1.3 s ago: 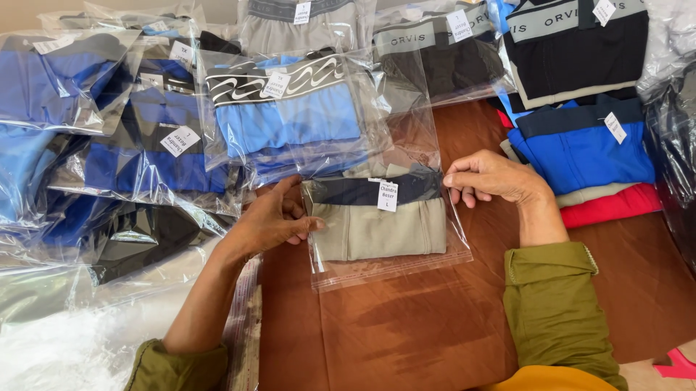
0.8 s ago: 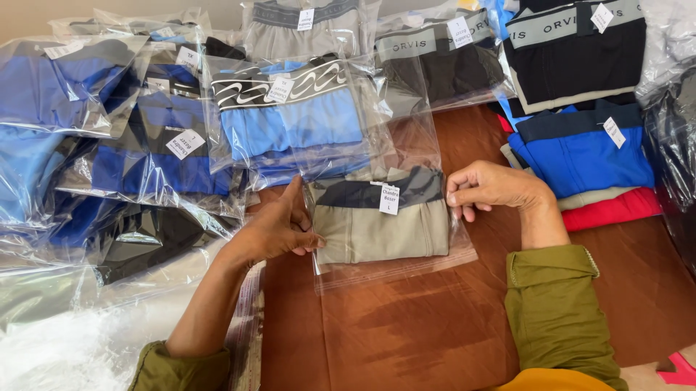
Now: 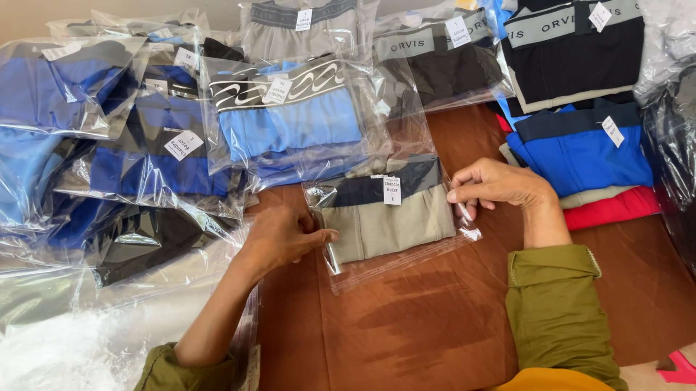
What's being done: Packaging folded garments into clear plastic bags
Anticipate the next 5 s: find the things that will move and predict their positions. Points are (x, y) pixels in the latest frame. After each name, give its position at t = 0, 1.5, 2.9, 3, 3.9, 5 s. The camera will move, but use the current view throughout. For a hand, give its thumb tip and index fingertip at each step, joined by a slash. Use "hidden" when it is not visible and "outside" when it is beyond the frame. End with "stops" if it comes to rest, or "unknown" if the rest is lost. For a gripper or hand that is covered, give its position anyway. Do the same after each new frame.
folded beige boxer briefs with navy waistband: (386, 212) (372, 150) (375, 230) (379, 233) (379, 240) (382, 184)
clear plastic bag: (381, 190) (369, 163) (372, 239) (376, 240) (374, 252) (379, 190)
left hand: (338, 234)/(311, 238) (272, 176)/(247, 124) (307, 202)/(296, 190) (312, 199)/(298, 188) (321, 200)/(311, 188) (322, 208)/(308, 196)
right hand: (453, 199)/(455, 205) (487, 139)/(486, 141) (433, 167)/(434, 164) (434, 164)/(432, 156) (434, 163)/(429, 165) (458, 138)/(448, 131)

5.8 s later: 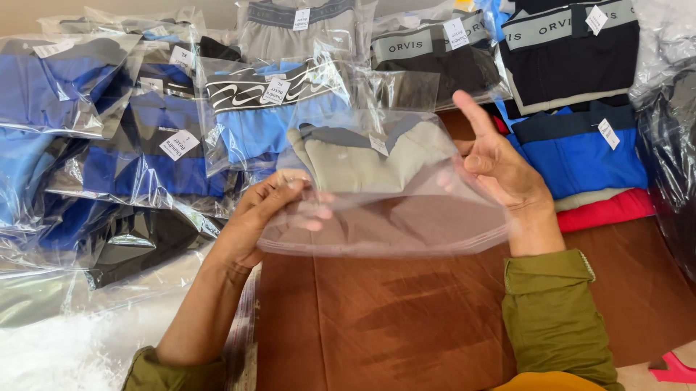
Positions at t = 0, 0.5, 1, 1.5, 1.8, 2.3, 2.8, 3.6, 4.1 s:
folded beige boxer briefs with navy waistband: (375, 157) (383, 176) (400, 167) (406, 146) (397, 195) (415, 214) (392, 173) (383, 179) (405, 196)
clear plastic bag: (381, 179) (394, 203) (412, 199) (418, 189) (423, 260) (443, 262) (413, 238) (397, 248) (418, 261)
left hand: (297, 183)/(307, 185) (277, 187)/(297, 180) (292, 197)/(310, 183) (302, 210)/(325, 183) (283, 306)/(295, 306) (345, 217)/(326, 226) (313, 186)/(315, 182) (372, 252)/(353, 185) (387, 282)/(372, 204)
right hand: (461, 164)/(457, 97) (475, 177)/(461, 112) (510, 147)/(516, 128) (555, 140)/(566, 132) (527, 223)/(485, 208) (483, 160)/(482, 173) (470, 132)/(463, 123) (443, 149)/(441, 142) (436, 156)/(443, 119)

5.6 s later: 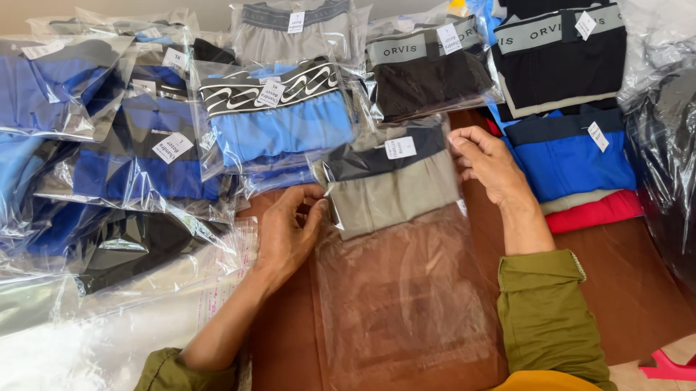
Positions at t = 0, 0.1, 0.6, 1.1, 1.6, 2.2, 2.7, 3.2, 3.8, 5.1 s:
folded beige boxer briefs with navy waistband: (391, 181) (384, 182) (383, 183) (384, 184) (387, 183) (388, 171) (385, 167) (373, 171) (380, 178) (387, 235)
clear plastic bag: (405, 244) (399, 248) (399, 248) (399, 246) (404, 246) (399, 226) (384, 210) (375, 190) (380, 189) (387, 233)
left hand: (324, 205)/(323, 196) (327, 214)/(311, 203) (328, 248)/(319, 249) (332, 257)/(324, 259) (329, 252)/(333, 256) (334, 221)/(340, 213) (298, 196)/(303, 186) (287, 184)/(283, 175) (307, 200)/(308, 190) (327, 236)/(307, 181)
right hand: (456, 141)/(449, 138) (457, 150)/(450, 151) (449, 201)/(457, 201) (461, 196)/(454, 188) (464, 199)/(461, 199) (477, 170)/(468, 126) (454, 157)/(459, 112) (442, 156)/(454, 100) (437, 172)/(437, 157) (432, 178)/(430, 180)

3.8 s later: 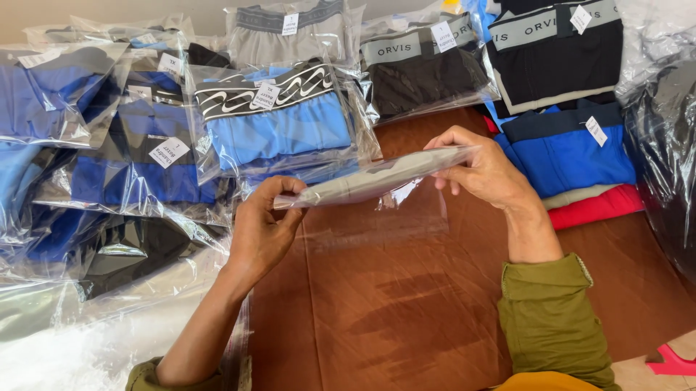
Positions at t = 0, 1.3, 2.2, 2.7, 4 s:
folded beige boxer briefs with navy waistband: (375, 179) (384, 235) (382, 246) (382, 247) (391, 242)
clear plastic bag: (375, 190) (384, 233) (382, 241) (382, 245) (391, 240)
left hand: (302, 203)/(303, 193) (325, 238)/(303, 183) (316, 233)/(310, 182) (303, 211)/(298, 196) (381, 275)/(366, 215)
right hand: (433, 172)/(433, 157) (429, 178)/(426, 180) (424, 177)/(413, 169) (431, 195)/(431, 192) (372, 193)/(378, 152)

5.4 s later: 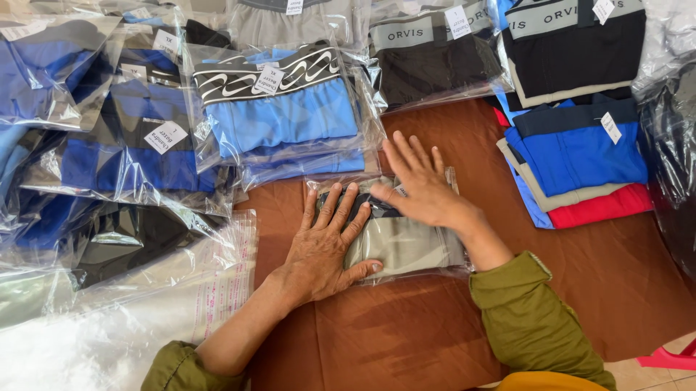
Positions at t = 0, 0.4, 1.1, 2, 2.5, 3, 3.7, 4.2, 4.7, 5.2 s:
folded beige boxer briefs with navy waistband: (391, 231) (390, 243) (379, 229) (387, 225) (406, 224) (415, 210) (394, 211) (377, 183) (374, 172) (251, 96)
clear plastic bag: (389, 229) (390, 242) (379, 229) (385, 225) (404, 223) (415, 210) (394, 210) (379, 182) (374, 171) (252, 96)
left hand: (384, 267)/(368, 205) (386, 266)/(366, 216) (395, 287)/(383, 219) (395, 286)/(384, 218) (379, 246)/(366, 202) (351, 230)/(338, 213) (345, 223)/(336, 197) (327, 198)/(321, 186) (321, 215)/(319, 175) (209, 142)/(182, 116)
right hand: (369, 186)/(384, 145) (397, 185)/(398, 180) (373, 180)/(389, 139) (409, 182)/(413, 170) (432, 173)/(432, 160) (454, 149)/(460, 139) (441, 166)/(444, 166) (443, 181)/(438, 118) (440, 183)/(437, 105) (414, 177)/(417, 106)

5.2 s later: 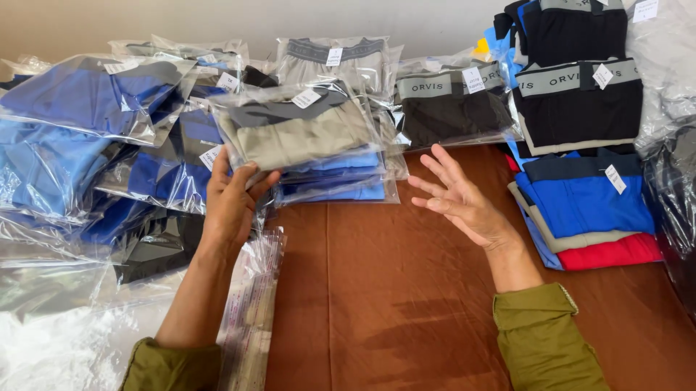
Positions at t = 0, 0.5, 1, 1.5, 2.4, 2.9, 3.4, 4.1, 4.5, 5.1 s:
clear plastic bag: (299, 128) (299, 114) stops
clear plastic bag: hidden hidden hidden hidden (143, 348) (363, 283) (370, 273) (415, 171) (396, 189) (377, 197)
left hand: (253, 164)/(232, 141) (265, 172)/(233, 138) (299, 185)/(272, 154) (295, 177)/(290, 186) (317, 194)/(313, 201) (326, 202)/(321, 207) (335, 209)/(332, 213) (349, 207)/(318, 179) (351, 221)/(332, 207) (333, 218)/(333, 217)
right hand: (430, 208)/(435, 147) (426, 211)/(414, 172) (422, 211)/(408, 180) (392, 236)/(379, 217) (259, 300)/(262, 310) (446, 224)/(442, 233) (354, 231)/(358, 225) (461, 129)/(459, 133) (437, 144)/(440, 158) (426, 189)/(424, 187)

